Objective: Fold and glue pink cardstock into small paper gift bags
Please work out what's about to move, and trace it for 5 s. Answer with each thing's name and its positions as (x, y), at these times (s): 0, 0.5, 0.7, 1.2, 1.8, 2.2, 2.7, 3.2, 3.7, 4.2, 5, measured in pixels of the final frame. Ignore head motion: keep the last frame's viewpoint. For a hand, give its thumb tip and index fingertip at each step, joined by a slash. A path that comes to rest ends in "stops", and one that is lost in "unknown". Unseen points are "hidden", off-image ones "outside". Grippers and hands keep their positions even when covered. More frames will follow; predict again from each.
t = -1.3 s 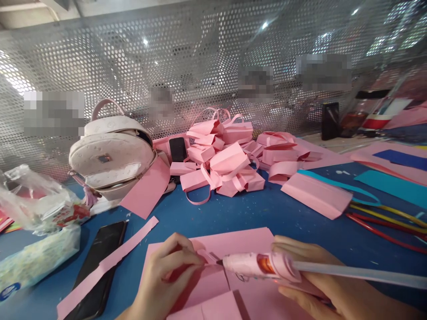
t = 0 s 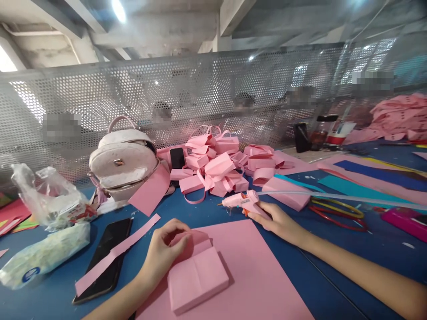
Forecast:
folded pink cardstock bag: (195, 272) (193, 274) (193, 276) (176, 290) (174, 287) (174, 299) (174, 308) (193, 290) (197, 286) (197, 287) (212, 280)
left hand: (190, 232)/(191, 236) (188, 230)/(185, 234) (191, 230)/(187, 234) (193, 241)/(188, 244) (186, 244)/(186, 243) (190, 248)/(190, 250) (192, 259)/(197, 264) (192, 258)/(195, 269) (195, 264)/(187, 259) (195, 260)/(187, 263) (203, 261)/(198, 275)
right hand: (246, 211)/(243, 212) (246, 218)/(242, 216) (248, 213)/(243, 211) (246, 211)/(242, 208) (265, 219)/(263, 210) (292, 256)/(266, 250) (223, 260)/(214, 272) (231, 281)/(216, 287) (228, 286)/(213, 284) (233, 259)/(245, 267) (221, 264)/(225, 261)

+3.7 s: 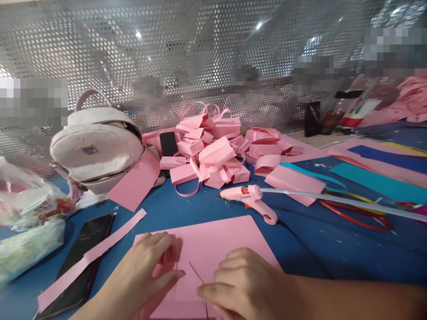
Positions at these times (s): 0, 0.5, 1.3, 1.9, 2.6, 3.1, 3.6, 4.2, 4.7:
folded pink cardstock bag: (183, 300) (183, 303) (198, 311) (203, 317) (206, 318) (206, 317) (205, 312) (203, 313) (200, 305)
left hand: (182, 270)/(174, 264) (182, 268)/(172, 272) (190, 279)/(181, 298) (186, 281)/(190, 303) (191, 282)/(190, 304) (192, 281)/(189, 300) (189, 279)/(186, 300) (186, 276)/(185, 294) (183, 272)/(183, 286)
right hand: (221, 302)/(203, 297) (228, 277)/(245, 290) (211, 294)/(218, 281) (217, 280)/(219, 288) (221, 277)/(220, 291) (222, 276)/(218, 290) (223, 275)/(218, 280) (220, 270)/(219, 277) (217, 267)/(217, 271)

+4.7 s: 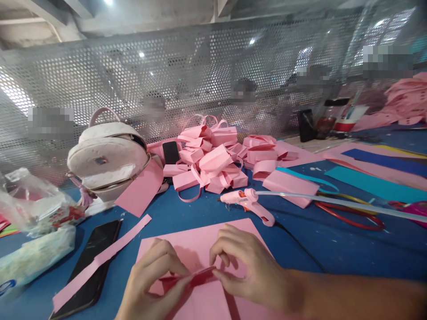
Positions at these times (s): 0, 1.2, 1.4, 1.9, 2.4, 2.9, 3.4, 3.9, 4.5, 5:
folded pink cardstock bag: (202, 298) (167, 286) (168, 289) (168, 298) (167, 301) (165, 303) (165, 303) (166, 304) (166, 301) (166, 295)
left hand: (186, 268)/(186, 281) (174, 259)/(175, 255) (175, 263)/(178, 254) (178, 272)/(181, 273) (178, 275)/(188, 272) (179, 283)/(190, 285) (181, 283)/(192, 279) (177, 270)/(182, 275) (177, 272)/(185, 273) (174, 264)/(165, 279)

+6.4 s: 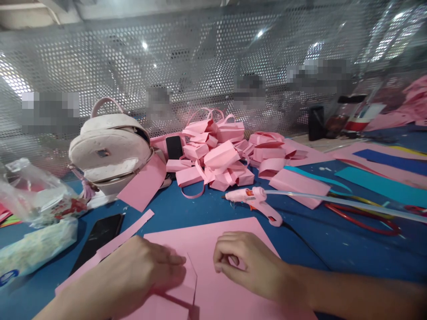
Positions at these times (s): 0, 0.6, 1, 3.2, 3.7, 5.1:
folded pink cardstock bag: (170, 300) (171, 300) (171, 300) (170, 302) (170, 302) (161, 302)

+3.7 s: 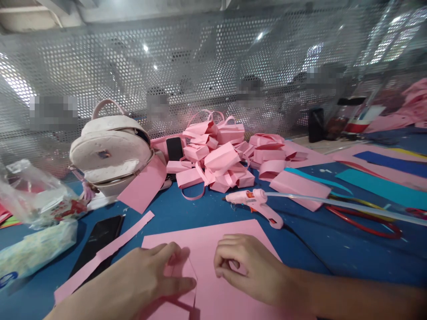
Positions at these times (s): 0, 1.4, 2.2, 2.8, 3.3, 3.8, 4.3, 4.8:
folded pink cardstock bag: (170, 306) (161, 305) (165, 297) (157, 300) (148, 302) (152, 310) (149, 319) outside
left hand: (167, 288)/(196, 288) (161, 275)/(146, 261) (176, 265)/(172, 256) unknown
right hand: (221, 268)/(223, 277) (223, 268)/(223, 278) (217, 267)/(196, 256) (217, 267)/(195, 255) (218, 267)/(196, 255) (220, 271)/(198, 259) (219, 273)/(223, 274) (204, 254)/(198, 263)

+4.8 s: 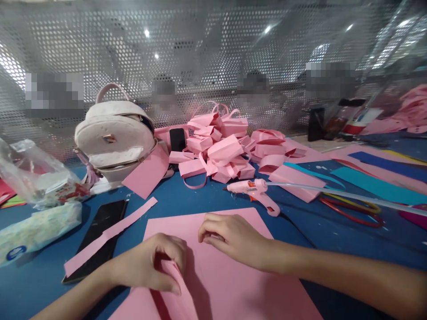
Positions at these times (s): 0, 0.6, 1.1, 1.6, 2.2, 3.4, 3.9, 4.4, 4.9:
folded pink cardstock bag: (173, 298) (169, 273) (171, 276) (171, 278) (171, 275) (173, 279) (173, 287) (173, 290) (174, 295)
left hand: (186, 308)/(176, 286) (183, 299)/(177, 288) (184, 298)/(177, 287) (184, 298)/(176, 287) (184, 295)/(175, 285) (186, 304)/(175, 289) (182, 309)/(177, 289) stops
right hand: (207, 236)/(202, 243) (202, 235)/(201, 245) (203, 235)/(202, 245) (203, 234)/(201, 245) (204, 235)/(202, 247) (203, 234)/(204, 237) (202, 237)/(205, 245) (207, 235)/(204, 242) (194, 232)/(195, 235)

